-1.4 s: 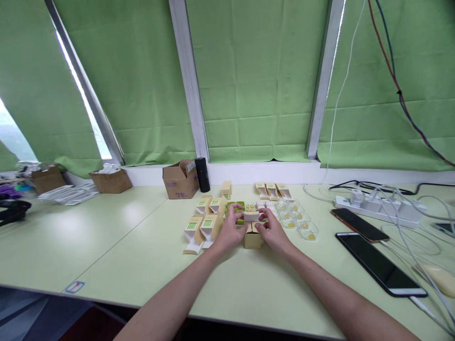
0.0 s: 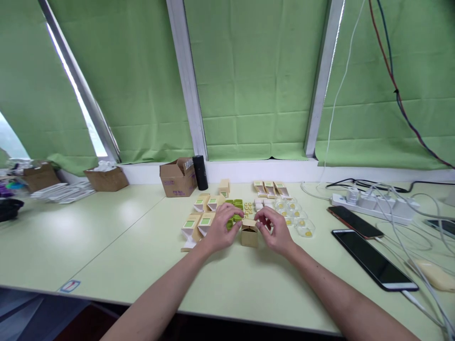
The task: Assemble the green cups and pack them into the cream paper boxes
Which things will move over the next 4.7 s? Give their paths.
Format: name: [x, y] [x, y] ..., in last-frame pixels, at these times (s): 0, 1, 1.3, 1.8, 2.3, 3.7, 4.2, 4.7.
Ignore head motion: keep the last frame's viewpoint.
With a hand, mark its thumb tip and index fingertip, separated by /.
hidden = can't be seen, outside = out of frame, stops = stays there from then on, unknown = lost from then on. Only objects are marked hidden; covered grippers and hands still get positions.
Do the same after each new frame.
left hand: [242, 222]/[245, 219] [241, 227]/[241, 229] [240, 227]/[241, 230] [240, 228]/[241, 231] [241, 232]/[241, 236] [234, 225]/[243, 223] [231, 221]/[238, 220] [253, 235]/[260, 216]
right hand: [257, 223]/[256, 224] [258, 229]/[257, 231] [258, 231]/[257, 232] [258, 233]/[256, 235] [258, 236]/[258, 239] [265, 230]/[253, 217] [270, 222]/[261, 211] [270, 224]/[263, 213]

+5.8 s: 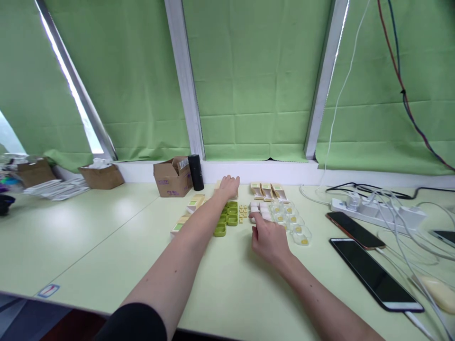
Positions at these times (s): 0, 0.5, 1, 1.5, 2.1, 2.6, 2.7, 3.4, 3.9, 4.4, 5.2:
green plastic cup: [232, 221] [232, 221] [232, 221] [232, 221] [232, 221] [232, 221] [232, 221] [232, 221] [244, 218] stops
left hand: [234, 192]/[238, 184] [242, 199]/[240, 191] [241, 197]/[238, 188] unknown
right hand: [258, 232]/[250, 218] [257, 231]/[250, 218] [255, 232]/[248, 219] [254, 233]/[246, 220] [251, 235]/[245, 227] [247, 240]/[245, 239] [247, 240]/[245, 240] [245, 240]/[240, 230] [248, 224]/[249, 207] [249, 222]/[248, 210] [245, 226]/[250, 210]

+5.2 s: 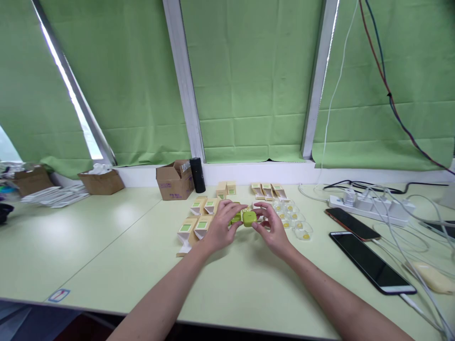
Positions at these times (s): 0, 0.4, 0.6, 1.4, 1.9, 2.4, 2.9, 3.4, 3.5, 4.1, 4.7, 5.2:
green plastic cup: [249, 218] [245, 220] [240, 211] [236, 208] [240, 212] [244, 215] [244, 215] [246, 219] stops
left hand: [240, 220]/[248, 206] [244, 224]/[252, 212] [240, 220]/[240, 205] [240, 217]/[234, 203] [243, 221]/[239, 205] [245, 224]/[242, 208] [245, 224]/[243, 208] [247, 228]/[247, 212] [248, 229]/[248, 212] stops
right hand: [252, 222]/[255, 207] [254, 216]/[254, 208] [255, 222]/[249, 221] [251, 228]/[248, 231] [251, 214]/[249, 214] [259, 206]/[260, 217] [252, 215]/[254, 212] [253, 220]/[249, 220] stops

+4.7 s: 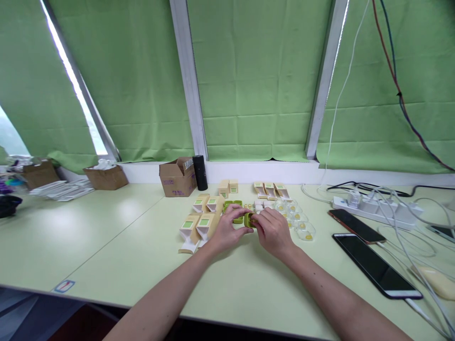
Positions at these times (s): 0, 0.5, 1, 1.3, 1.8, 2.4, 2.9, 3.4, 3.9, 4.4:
left hand: [252, 230]/[252, 213] [252, 230]/[252, 213] [252, 226]/[249, 209] [245, 213]/[245, 209] [245, 216]/[246, 218] [245, 216]/[245, 220] [245, 216]/[243, 219] [245, 214]/[242, 218] [244, 221]/[246, 206] [248, 222]/[250, 209]
right hand: [256, 219]/[252, 222] [256, 219]/[251, 220] [257, 224]/[248, 209] [258, 221]/[252, 205] [258, 223]/[250, 208] [257, 222]/[250, 209] [258, 222]/[251, 210] [258, 222]/[252, 209] [258, 222]/[251, 208] [257, 222]/[247, 216]

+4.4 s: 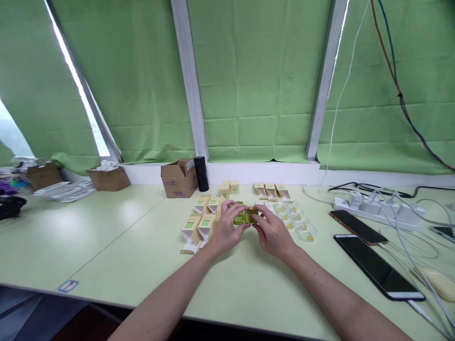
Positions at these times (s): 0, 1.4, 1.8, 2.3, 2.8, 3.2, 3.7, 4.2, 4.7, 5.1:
green plastic cup: [250, 216] [250, 215] [249, 212] [251, 217] [251, 216] [251, 219] [247, 215] [239, 205] stops
small yellow ring: hidden hidden hidden [247, 222] [247, 213] [247, 211] [242, 208] stops
white plastic insert: hidden hidden hidden hidden hidden hidden hidden [270, 218] [270, 216] [262, 208]
left hand: [249, 222]/[251, 209] [248, 220]/[250, 207] [246, 213]/[245, 208] [247, 211]/[245, 216] [241, 221]/[250, 206] [243, 222]/[256, 214] [247, 220]/[249, 209] [243, 210]/[236, 197] stops
right hand: [258, 223]/[248, 217] [256, 222]/[247, 214] [257, 223]/[252, 206] [258, 223]/[249, 211] [255, 223]/[251, 209] [255, 224]/[251, 210] [264, 213]/[262, 204] [274, 221]/[269, 215] [265, 217]/[266, 214] [265, 208]/[261, 207]

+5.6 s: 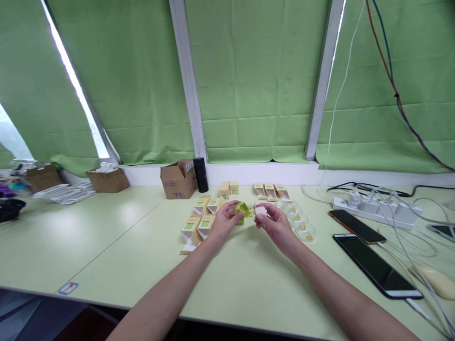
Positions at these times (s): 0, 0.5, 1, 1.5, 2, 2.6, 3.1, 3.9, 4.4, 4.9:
green plastic cup: [242, 209] [244, 212] [247, 215] [249, 216] [249, 215] [248, 209] [247, 214] stops
white plastic insert: [260, 212] [256, 214] [255, 217] [255, 216] [256, 217] [250, 214] stops
left hand: [244, 213]/[240, 203] [245, 210]/[244, 206] [249, 214]/[247, 209] [252, 219]/[246, 215] [253, 223]/[249, 206] [248, 214]/[248, 203] [251, 218]/[253, 209] [252, 214]/[250, 205] [256, 218]/[253, 206] [256, 218]/[253, 207]
right hand: [257, 216]/[258, 208] [254, 215]/[254, 210] [252, 215]/[252, 216] [251, 215]/[253, 219] [254, 212]/[254, 212] [250, 218]/[254, 217] [254, 221]/[249, 213] [253, 220]/[245, 208] [255, 221]/[247, 209] [254, 221]/[247, 211]

